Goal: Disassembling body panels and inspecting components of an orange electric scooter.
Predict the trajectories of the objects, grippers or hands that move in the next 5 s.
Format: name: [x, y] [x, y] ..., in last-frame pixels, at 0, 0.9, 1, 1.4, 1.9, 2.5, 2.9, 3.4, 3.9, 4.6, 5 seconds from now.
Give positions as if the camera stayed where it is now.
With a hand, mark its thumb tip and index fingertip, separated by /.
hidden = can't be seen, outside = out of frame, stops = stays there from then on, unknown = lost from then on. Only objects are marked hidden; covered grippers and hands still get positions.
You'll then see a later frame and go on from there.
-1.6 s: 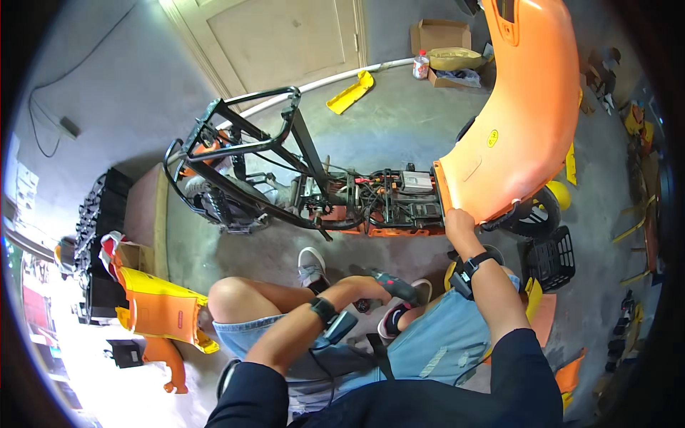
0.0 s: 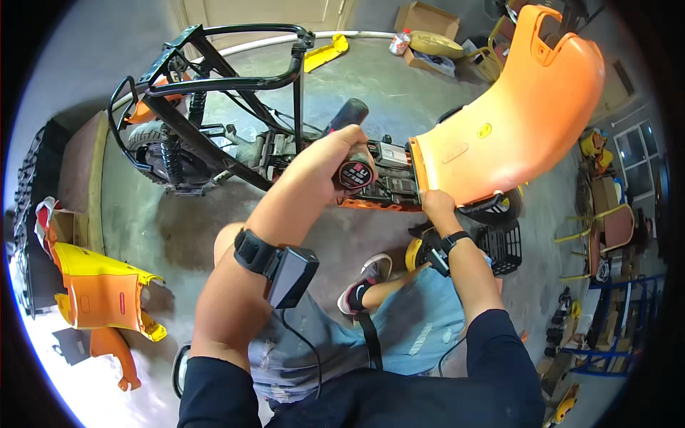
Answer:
blue cordless drill: [352, 137] [350, 140] [352, 139] [359, 149] [413, 132] [463, 196] [466, 209] [460, 206] stops
left hand: [364, 135]/[369, 149] [363, 137]/[363, 149] [364, 138]/[365, 151] [371, 146]/[373, 158] [423, 168]/[418, 176] [457, 221]/[440, 210] [386, 152]/[372, 150] [392, 156]/[377, 158] [390, 158]/[376, 160] [394, 162]/[379, 162] [396, 163]/[381, 163]
right hand: [419, 195]/[430, 202] [432, 190]/[439, 195] [431, 192]/[438, 194] [423, 195]/[430, 198] [470, 147]/[455, 163] [463, 189]/[449, 184] [461, 202]/[455, 201] [456, 197]/[450, 199] [457, 196]/[453, 199] [450, 195]/[446, 201] [449, 194]/[446, 200]

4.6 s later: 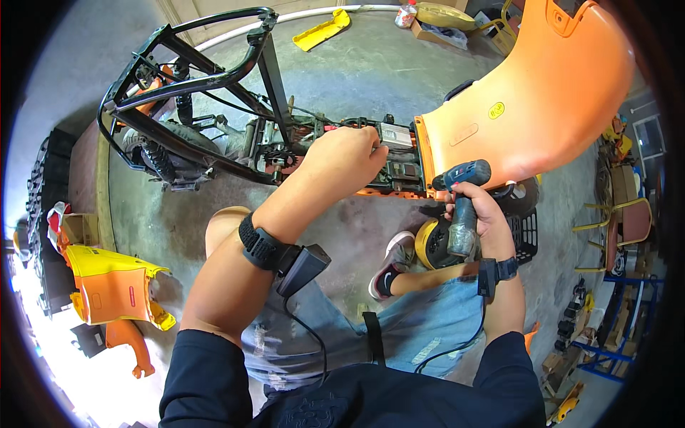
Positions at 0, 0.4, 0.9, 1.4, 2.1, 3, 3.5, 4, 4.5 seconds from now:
right hand: [456, 185]/[451, 191] [455, 183]/[452, 189] [460, 181]/[460, 188] [457, 180]/[453, 188] [456, 176]/[452, 188] [455, 176]/[455, 186] [452, 176]/[448, 187] [462, 168]/[453, 180] [462, 163]/[454, 177]

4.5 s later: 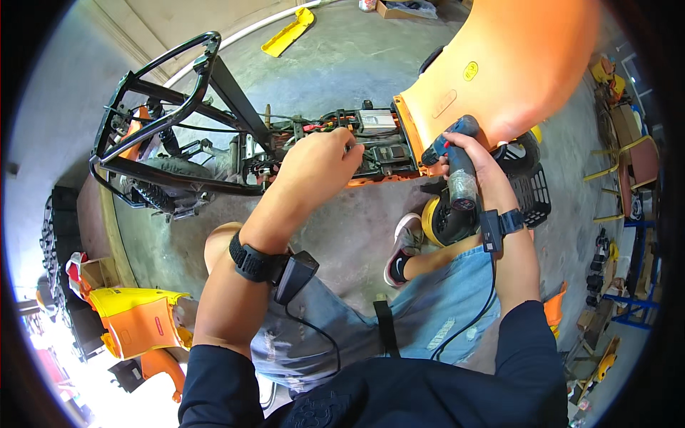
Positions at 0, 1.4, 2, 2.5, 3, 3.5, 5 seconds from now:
blue cordless drill: [456, 156] [450, 159] [440, 151] [445, 111] [434, 86] [421, 86] [418, 83]
left hand: [356, 148]/[345, 147] [360, 150]/[349, 148] [344, 154]/[336, 156] [390, 161]/[382, 158] [412, 162]/[404, 155] [410, 167]/[408, 161] [413, 177]/[410, 166]
right hand: [446, 133]/[442, 150] [435, 145]/[434, 157] [427, 133]/[422, 144] [440, 96]/[432, 101] [429, 70]/[426, 78] [414, 73]/[416, 79] [408, 72]/[411, 78]

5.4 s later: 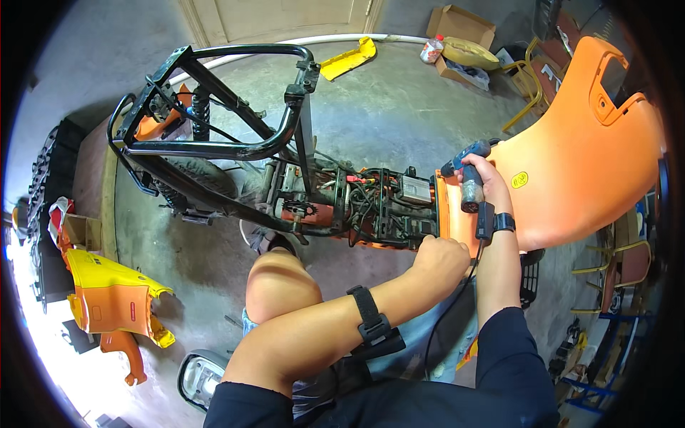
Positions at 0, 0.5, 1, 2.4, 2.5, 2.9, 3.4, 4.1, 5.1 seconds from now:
blue cordless drill: [469, 171] [468, 172] [471, 174] [465, 170] [466, 171] [468, 173] [468, 172] [462, 170] [491, 195]
left hand: [447, 272]/[450, 257] [444, 266]/[447, 253] [447, 267]/[447, 258] [443, 261]/[439, 253] [441, 258]/[437, 252] [436, 267]/[431, 261] [434, 264]/[430, 257] unknown
right hand: [465, 158]/[464, 164] [467, 160]/[465, 167] [469, 161]/[467, 168] [459, 162]/[458, 169] [460, 164]/[460, 171] [464, 163]/[463, 170] [464, 164]/[461, 170] [457, 160]/[459, 165] [479, 225]/[477, 182]

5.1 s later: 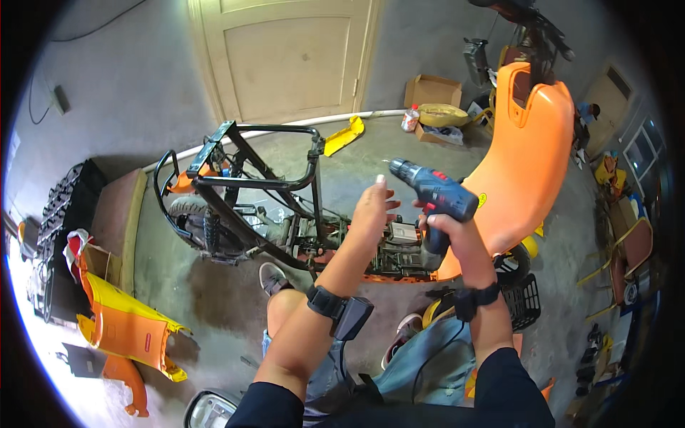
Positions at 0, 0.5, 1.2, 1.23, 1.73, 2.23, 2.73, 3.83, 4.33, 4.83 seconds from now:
blue cordless drill: [439, 199] [405, 264] [406, 250] [408, 246] [421, 214] [423, 217] [428, 219] [422, 230] [420, 234] [418, 241]
left hand: [376, 175]/[389, 186] [395, 197]/[414, 197] [406, 187]/[418, 202] [409, 190]/[420, 204] [420, 209]/[427, 208] [425, 217]/[426, 205] [385, 190]/[412, 198] [409, 189]/[408, 190] [409, 191]/[409, 190] [415, 196]/[415, 190]
right hand: [435, 219]/[429, 195] [394, 279]/[403, 262] [403, 247]/[398, 238] [409, 241]/[401, 232] [415, 219]/[425, 199] [425, 218]/[422, 198] [408, 237]/[419, 210] [407, 258]/[414, 228] [426, 227]/[411, 227] [426, 230]/[407, 238]

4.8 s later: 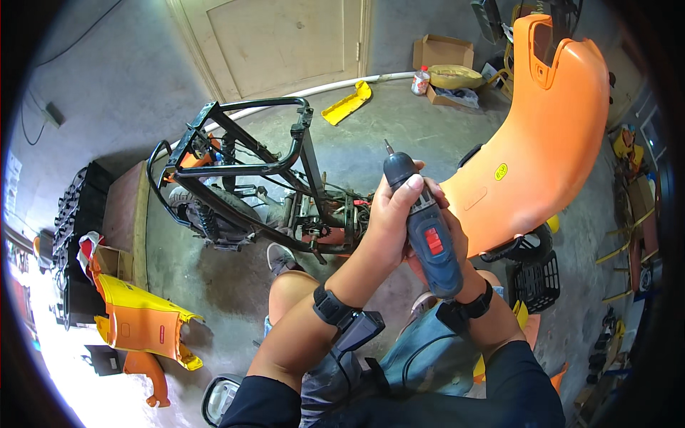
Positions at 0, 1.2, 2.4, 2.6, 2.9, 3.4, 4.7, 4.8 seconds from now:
blue cordless drill: [426, 227] [421, 261] [400, 234] [399, 255] [396, 285] [344, 307] [366, 335] [366, 335]
left hand: [418, 176]/[421, 165] [425, 196]/[426, 196] [404, 185]/[398, 196] [402, 192]/[405, 202] [353, 168]/[363, 164] [339, 193]/[348, 193] [375, 184]/[382, 184] [378, 183]/[384, 184]
right hand: [437, 211]/[415, 220] [445, 224]/[426, 222] [408, 255]/[416, 213] [412, 264]/[410, 225] [416, 299]/[403, 277] [358, 322]/[354, 301] [365, 264]/[370, 259] [374, 255]/[378, 248]

